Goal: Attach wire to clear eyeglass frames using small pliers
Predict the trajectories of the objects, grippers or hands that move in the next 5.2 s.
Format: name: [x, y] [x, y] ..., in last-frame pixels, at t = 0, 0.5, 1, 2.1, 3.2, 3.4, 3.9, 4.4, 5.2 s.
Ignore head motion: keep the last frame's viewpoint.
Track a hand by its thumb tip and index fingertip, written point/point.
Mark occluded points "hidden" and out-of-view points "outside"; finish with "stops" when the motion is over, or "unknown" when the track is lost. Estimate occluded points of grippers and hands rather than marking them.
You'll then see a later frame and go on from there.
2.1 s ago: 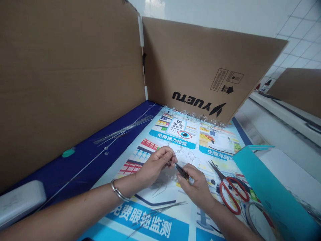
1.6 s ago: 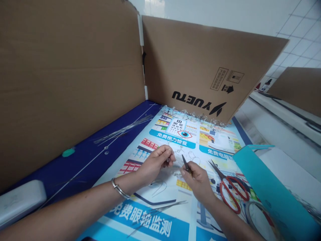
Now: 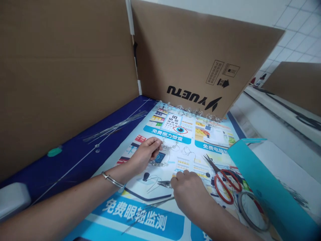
small yellow-handled pliers: [167, 184] [197, 156] [195, 157] [196, 163] [199, 167] [199, 167] [199, 167] [186, 158] [186, 160]
clear frame piece with thin wire: [165, 149] [166, 150] [166, 149] [166, 150] [166, 150] [166, 150] [166, 151] [163, 166] [162, 169]
left hand: [161, 141]/[162, 147] [163, 142]/[163, 148] [164, 143]/[163, 149] [164, 143]/[164, 149] [165, 145]/[165, 150] [165, 145]/[165, 150] [165, 145]/[164, 151] [170, 152]/[172, 154] [171, 155]/[170, 160]
right hand: [179, 189]/[176, 188] [206, 158]/[204, 160] [206, 159]/[203, 161] [206, 164]/[203, 167] [208, 167]/[207, 171] [208, 167]/[207, 171] [211, 166]/[209, 171] [193, 161]/[192, 163] [187, 166]/[188, 167]

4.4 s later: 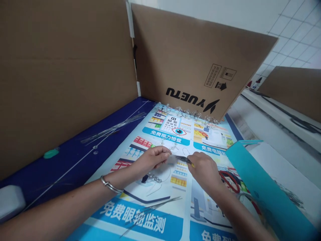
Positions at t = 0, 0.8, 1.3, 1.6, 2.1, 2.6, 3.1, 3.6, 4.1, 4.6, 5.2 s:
small yellow-handled pliers: [185, 159] [185, 161] [185, 161] [185, 161] [184, 159] [183, 161] [184, 159] [183, 158] [176, 165] stops
clear frame piece with thin wire: [161, 167] [161, 170] [160, 170] [161, 170] [160, 168] [161, 168] [162, 167] [163, 162] [162, 163] [163, 161] [165, 161]
left hand: [169, 154]/[171, 155] [170, 157]/[169, 162] [168, 156]/[169, 161] [168, 155]/[168, 161] [167, 151]/[169, 159] [166, 150]/[168, 159] [168, 154]/[169, 159] [166, 151]/[169, 152] [166, 152]/[166, 152] [166, 153]/[166, 149] [168, 155]/[166, 152]
right hand: [192, 162]/[191, 164] [186, 167]/[186, 168] [185, 167]/[187, 169] [185, 165]/[189, 170] [184, 164]/[190, 168] [183, 164]/[188, 169] [184, 164]/[189, 169] [183, 163]/[181, 161] [181, 169]/[178, 165] [181, 168]/[179, 164] [183, 168]/[182, 168]

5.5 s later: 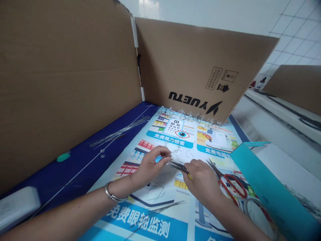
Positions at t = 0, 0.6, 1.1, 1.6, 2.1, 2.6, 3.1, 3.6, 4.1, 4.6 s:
left hand: [170, 158]/[170, 155] [169, 158]/[171, 158] [171, 160]/[172, 160] [172, 160]/[172, 161] stops

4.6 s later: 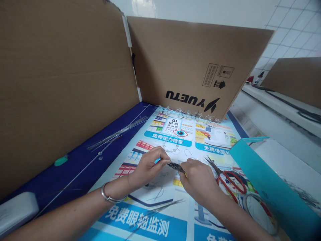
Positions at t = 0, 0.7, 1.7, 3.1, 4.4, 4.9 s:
clear frame piece with thin wire: [167, 164] [166, 164] [169, 167] [169, 167] [168, 171] [168, 171]
left hand: [168, 161]/[167, 162] [168, 160]/[167, 161] [170, 164]/[169, 166] [169, 164]/[169, 166] [172, 165]/[171, 166] [172, 167]/[172, 169]

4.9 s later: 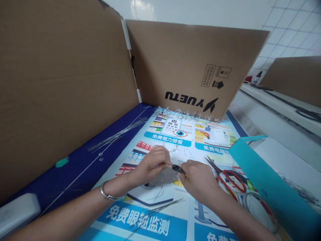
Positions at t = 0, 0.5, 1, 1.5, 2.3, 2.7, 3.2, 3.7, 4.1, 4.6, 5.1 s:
left hand: [171, 166]/[171, 168] [169, 159]/[168, 161] [170, 163]/[170, 163] [169, 162]/[170, 164] [168, 159]/[167, 160] stops

